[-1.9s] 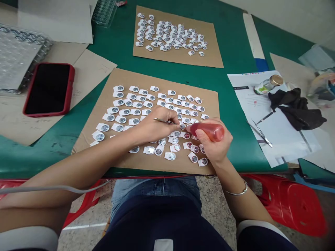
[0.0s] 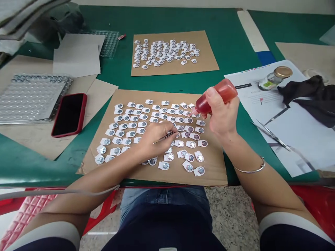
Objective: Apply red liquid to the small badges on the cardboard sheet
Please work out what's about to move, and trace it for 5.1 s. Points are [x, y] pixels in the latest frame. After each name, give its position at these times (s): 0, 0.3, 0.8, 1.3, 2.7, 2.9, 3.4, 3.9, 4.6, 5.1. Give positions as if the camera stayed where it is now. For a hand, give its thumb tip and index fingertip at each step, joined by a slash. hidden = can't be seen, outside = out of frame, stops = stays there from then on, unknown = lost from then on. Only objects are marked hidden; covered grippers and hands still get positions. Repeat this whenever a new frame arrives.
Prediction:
red squeeze bottle: [215, 98] [210, 100] [194, 111] [190, 113] [192, 110] [193, 110] [193, 111] [211, 109] [208, 121] [207, 122]
thin metal pick tool: [165, 137] [166, 138] [179, 156] [180, 159] [179, 157] [179, 157] [178, 155] [168, 139] stops
left hand: [176, 133]/[177, 134] [175, 134]/[177, 134] [179, 142]/[180, 147] [180, 142]/[180, 147] [179, 142]/[180, 146] [178, 141]/[180, 146] [177, 141]/[178, 146] [172, 135]/[176, 136] [174, 135]/[177, 135] [175, 135]/[177, 136]
right hand: [207, 90]/[210, 102] [201, 94]/[206, 103] [180, 111]/[186, 115] [177, 114]/[183, 115] [180, 111]/[185, 112] [180, 110]/[186, 111] [179, 114]/[186, 112] [198, 110]/[204, 99] [197, 120]/[202, 119] [195, 121]/[200, 119]

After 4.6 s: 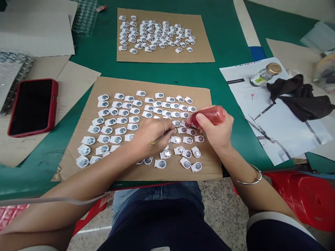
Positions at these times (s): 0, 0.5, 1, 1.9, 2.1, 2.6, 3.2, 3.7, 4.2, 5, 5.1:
red squeeze bottle: [207, 116] [206, 117] [206, 119] [205, 120] [205, 120] [204, 122] [202, 123] [202, 122] [206, 121] [254, 80] [237, 79]
thin metal pick tool: [163, 137] [163, 137] [163, 135] [161, 132] [161, 132] [160, 127] [161, 127] [160, 127] [159, 126] [130, 118] [130, 123]
left hand: [171, 131]/[173, 131] [172, 131]/[173, 132] [170, 131]/[173, 131] [171, 129]/[173, 131] [170, 129]/[173, 131] [172, 127]/[173, 129] [172, 127]/[173, 129] [172, 127]/[173, 128] [172, 127]/[173, 129] [153, 124]/[152, 124] [154, 125]/[152, 125]
right hand: [196, 115]/[200, 113] [194, 116]/[199, 114] [193, 119]/[197, 118] [194, 120]/[197, 118] [193, 120]/[197, 119] [192, 121]/[195, 119] [190, 123]/[194, 119] [190, 123]/[194, 119] [195, 121]/[198, 117] [272, 61]/[241, 76] [250, 62]/[226, 76]

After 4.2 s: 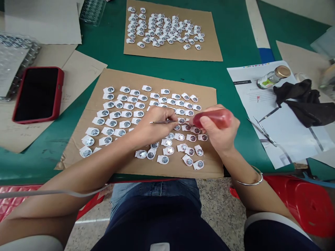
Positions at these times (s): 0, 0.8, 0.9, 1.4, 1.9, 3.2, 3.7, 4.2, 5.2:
red squeeze bottle: [213, 119] [268, 79] [251, 77] [239, 82] [227, 86] [223, 85] [214, 89] [209, 92] [181, 109]
thin metal pick tool: [164, 122] [137, 111] [137, 116] [98, 87] [61, 61] [148, 132] [151, 137] [152, 141] [159, 158]
left hand: [177, 124]/[177, 125] [160, 118]/[158, 118] [160, 120]/[158, 119] [134, 90]/[131, 87] [101, 62]/[102, 63] [161, 128]/[163, 129] [162, 132]/[164, 134] [162, 133]/[164, 136] [165, 139]/[163, 145]
right hand: [201, 118]/[204, 115] [291, 59]/[255, 74] [267, 59]/[240, 73] [256, 64]/[231, 82] [242, 70]/[222, 86] [228, 63]/[214, 83] [218, 70]/[206, 89] [209, 77]/[203, 91] [167, 109]/[175, 108]

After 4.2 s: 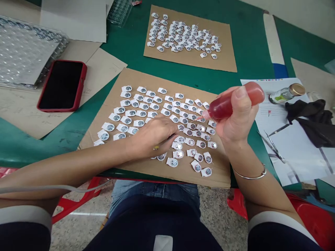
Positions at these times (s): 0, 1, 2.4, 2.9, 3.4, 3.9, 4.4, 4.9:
red squeeze bottle: [234, 102] [199, 114] [201, 111] [204, 113] [205, 116] [212, 116] [208, 116] [207, 119]
thin metal pick tool: [165, 142] [171, 159] [169, 156] [167, 149] [166, 145] [165, 142] [165, 142] [164, 138]
left hand: [176, 135]/[177, 138] [178, 142]/[174, 147] [177, 140]/[173, 145] [175, 138]/[171, 144] [174, 137]/[174, 141] [175, 136]/[176, 140] [175, 136]/[176, 140] [176, 133]/[177, 138]
right hand: [237, 88]/[226, 101] [185, 113]/[193, 113] [188, 109]/[197, 109] [190, 110]/[199, 109] [189, 116]/[198, 114] [199, 112]/[204, 114] [194, 114]/[202, 113] [192, 117]/[200, 114]

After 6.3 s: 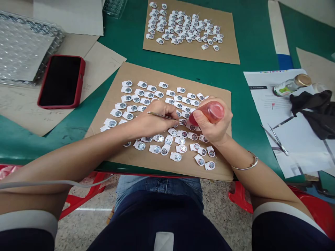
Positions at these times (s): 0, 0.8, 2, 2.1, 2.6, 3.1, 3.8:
red squeeze bottle: [207, 114] [206, 114] [232, 111] [232, 110] [223, 114] [206, 121] [206, 120]
thin metal pick tool: [163, 117] [163, 112] [167, 141] [167, 140] [169, 149] [173, 175] [172, 174]
left hand: [175, 122]/[177, 124] [178, 121]/[176, 122] [181, 139]/[180, 141] [180, 138]/[180, 139] [180, 143]/[177, 147] [184, 153]/[179, 155] [183, 151]/[179, 154]
right hand: [192, 113]/[200, 109] [192, 114]/[200, 109] [228, 104]/[220, 106] [226, 104]/[219, 105] [214, 111]/[213, 112] [190, 120]/[197, 117] [189, 120]/[197, 117]

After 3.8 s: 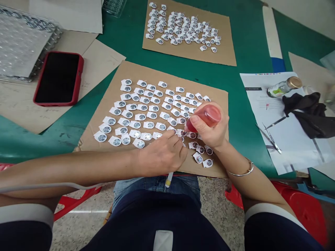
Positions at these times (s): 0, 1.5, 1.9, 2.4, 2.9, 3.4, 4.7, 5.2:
red squeeze bottle: [204, 118] [208, 119] [209, 120] [208, 121] [208, 121] [208, 122] [207, 124] [258, 99]
thin metal pick tool: [171, 171] [166, 148] [166, 145] [165, 143] [164, 137] [164, 135] [165, 129] [144, 111]
left hand: [182, 149]/[178, 152] [179, 141]/[179, 145] [181, 140]/[180, 143] [181, 139]/[179, 142] [178, 136]/[177, 138] [177, 136]/[177, 137] [175, 133]/[178, 137] [174, 119]/[170, 118]
right hand: [188, 118]/[196, 115] [191, 121]/[199, 116] [191, 124]/[200, 117] [191, 123]/[199, 118] [192, 123]/[200, 118] [191, 123]/[199, 119] [193, 123]/[199, 119] [278, 87]/[251, 93]

